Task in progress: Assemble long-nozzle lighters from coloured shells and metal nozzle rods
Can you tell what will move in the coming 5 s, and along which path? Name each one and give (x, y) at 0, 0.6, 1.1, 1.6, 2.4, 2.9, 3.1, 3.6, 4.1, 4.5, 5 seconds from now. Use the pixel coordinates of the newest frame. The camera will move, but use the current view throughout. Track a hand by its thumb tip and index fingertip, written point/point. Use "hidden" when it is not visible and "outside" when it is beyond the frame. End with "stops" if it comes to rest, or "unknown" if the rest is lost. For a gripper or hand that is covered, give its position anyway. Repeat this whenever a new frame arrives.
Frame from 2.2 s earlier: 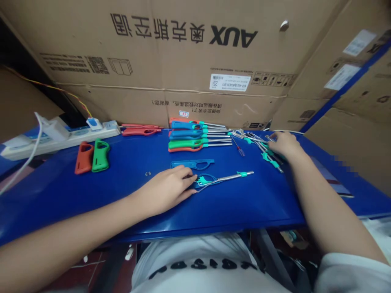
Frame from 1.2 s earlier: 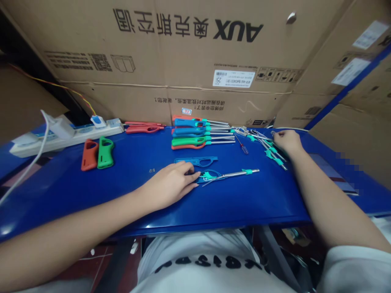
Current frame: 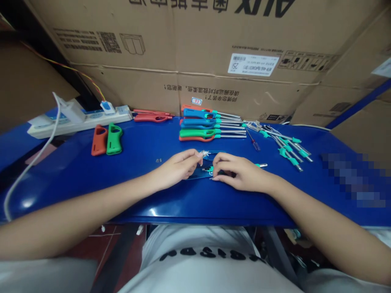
blue lighter body with metal nozzle rod: (210, 173) (215, 169) (215, 169) (215, 169) (215, 169) (215, 169) (215, 169) (215, 169) (215, 169) (215, 169) (218, 165)
small metal and white valve part: (203, 154) (209, 160) (208, 161) (209, 161) (210, 161) (209, 161) (210, 161) (211, 159) (211, 159) (209, 160) (209, 166)
left hand: (206, 153)/(200, 164) (211, 159)/(205, 167) (210, 161)/(206, 167) (210, 162)/(207, 168) (210, 162)/(206, 169) (211, 161)/(206, 171) (212, 161)/(208, 170) (215, 159)/(204, 172) (215, 160)/(205, 173) (212, 162)/(208, 160) (209, 169)/(205, 168)
right hand: (216, 178)/(215, 179) (219, 160)/(216, 159) (219, 169)/(215, 168) (219, 163)/(215, 164) (217, 162)/(215, 163) (214, 162)/(215, 165) (213, 161)/(216, 165) (214, 158)/(218, 161) (215, 158)/(218, 163) (219, 150)/(216, 157) (223, 145)/(219, 151)

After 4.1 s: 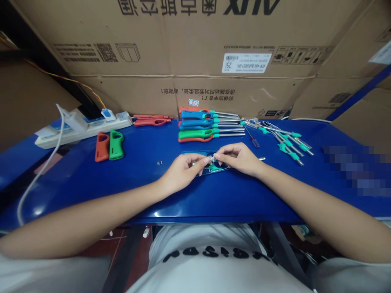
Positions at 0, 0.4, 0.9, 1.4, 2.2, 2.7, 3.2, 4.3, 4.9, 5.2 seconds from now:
small metal and white valve part: (210, 159) (208, 159) (208, 165) stops
left hand: (214, 159)/(204, 173) (211, 161)/(207, 160) (208, 168)/(205, 167) (206, 170)/(206, 168) (204, 167)/(204, 168) (205, 168)/(206, 168) (203, 168)/(206, 167) (201, 170)/(203, 169) (201, 170)/(201, 169) (204, 168)/(207, 163)
right hand: (213, 157)/(217, 162) (216, 149)/(215, 156) (220, 144)/(218, 150) (214, 161)/(211, 151) (212, 163)/(211, 152) (213, 163)/(211, 153) (213, 164)/(211, 154) (212, 164)/(210, 155) (220, 158)/(216, 152) (226, 166)/(222, 164)

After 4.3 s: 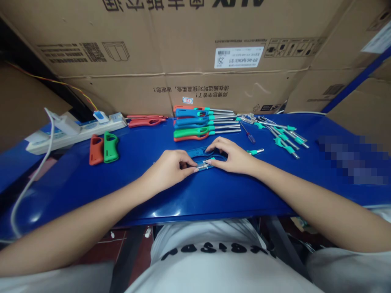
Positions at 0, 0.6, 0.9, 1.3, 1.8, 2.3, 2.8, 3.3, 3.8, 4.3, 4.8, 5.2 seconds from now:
left hand: (198, 168)/(199, 168) (198, 169)/(198, 168) (200, 167)/(203, 162) (202, 174)/(213, 167) (200, 173)/(214, 167) (200, 172)/(215, 166) (199, 172)/(215, 166) (199, 173)/(215, 167) (199, 173)/(215, 167) (199, 165)/(208, 160) (188, 156)/(192, 152) (199, 152)/(199, 151)
right hand: (208, 162)/(206, 153) (215, 155)/(212, 150) (222, 163)/(219, 161) (222, 163)/(219, 161) (228, 161)/(222, 161) (227, 160)/(225, 163) (225, 160)/(224, 162) (219, 162)/(221, 162) (222, 162)/(222, 164) (223, 151)/(219, 152) (222, 149)/(215, 143) (216, 161)/(209, 147)

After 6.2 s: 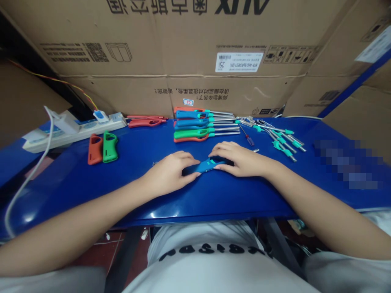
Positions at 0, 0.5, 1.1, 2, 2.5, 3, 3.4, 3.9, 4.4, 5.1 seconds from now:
blue lighter body with metal nozzle rod: (211, 167) (213, 166) (210, 156) (212, 146) (211, 153) (212, 161) (213, 166) (217, 170) (214, 177) (218, 169)
blue lighter shell cover half: (204, 166) (206, 165) (200, 155) (203, 147) (204, 153) (206, 160) (204, 166) (209, 171) (208, 177) (210, 171)
small red-handled screwdriver: (249, 140) (249, 140) (249, 140) (249, 140) (249, 140) (249, 140) (249, 140) (222, 130) (165, 150) (214, 123)
left hand: (200, 173)/(203, 164) (197, 174)/(199, 166) (195, 149)/(191, 163) (191, 155)/(191, 151) (196, 161)/(197, 155) (200, 168)/(199, 159) (195, 173)/(201, 153) (197, 181)/(204, 170) (201, 188)/(208, 173) (201, 160)/(199, 148)
right hand: (216, 168)/(208, 159) (217, 169)/(208, 161) (219, 157)/(209, 147) (227, 145)/(225, 143) (221, 154)/(218, 151) (220, 163)/(225, 164) (248, 141)/(247, 136) (217, 131)/(213, 132) (173, 148)/(171, 151) (223, 104)/(217, 120)

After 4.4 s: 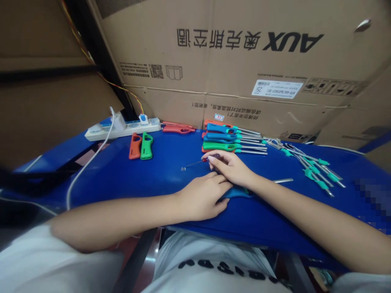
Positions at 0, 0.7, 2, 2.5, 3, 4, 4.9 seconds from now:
blue lighter body with metal nozzle rod: (241, 193) (246, 186) (246, 186) (246, 186) (246, 186) (243, 186) (238, 188)
small red-handled screwdriver: (208, 160) (257, 143) (256, 155) (257, 155) (263, 151) (247, 160) (243, 165)
left hand: (227, 201)/(235, 188) (232, 174)/(229, 162) (228, 178)/(227, 178) (233, 182)/(231, 181) (233, 180)/(231, 178) (227, 197)/(231, 179) (228, 196)/(234, 183)
right hand: (208, 158)/(203, 160) (267, 127)/(255, 140) (252, 148)/(246, 148) (256, 150)/(247, 132) (270, 146)/(256, 128) (240, 161)/(235, 143) (236, 167)/(230, 150)

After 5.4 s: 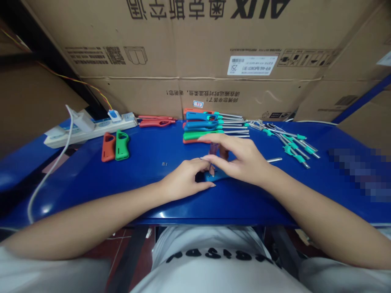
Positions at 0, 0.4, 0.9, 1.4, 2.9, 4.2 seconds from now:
right hand: (207, 158)/(199, 141) (207, 158)/(200, 141) (209, 153)/(202, 144) (212, 148)/(200, 140) (212, 151)/(199, 142) (213, 152)/(197, 145)

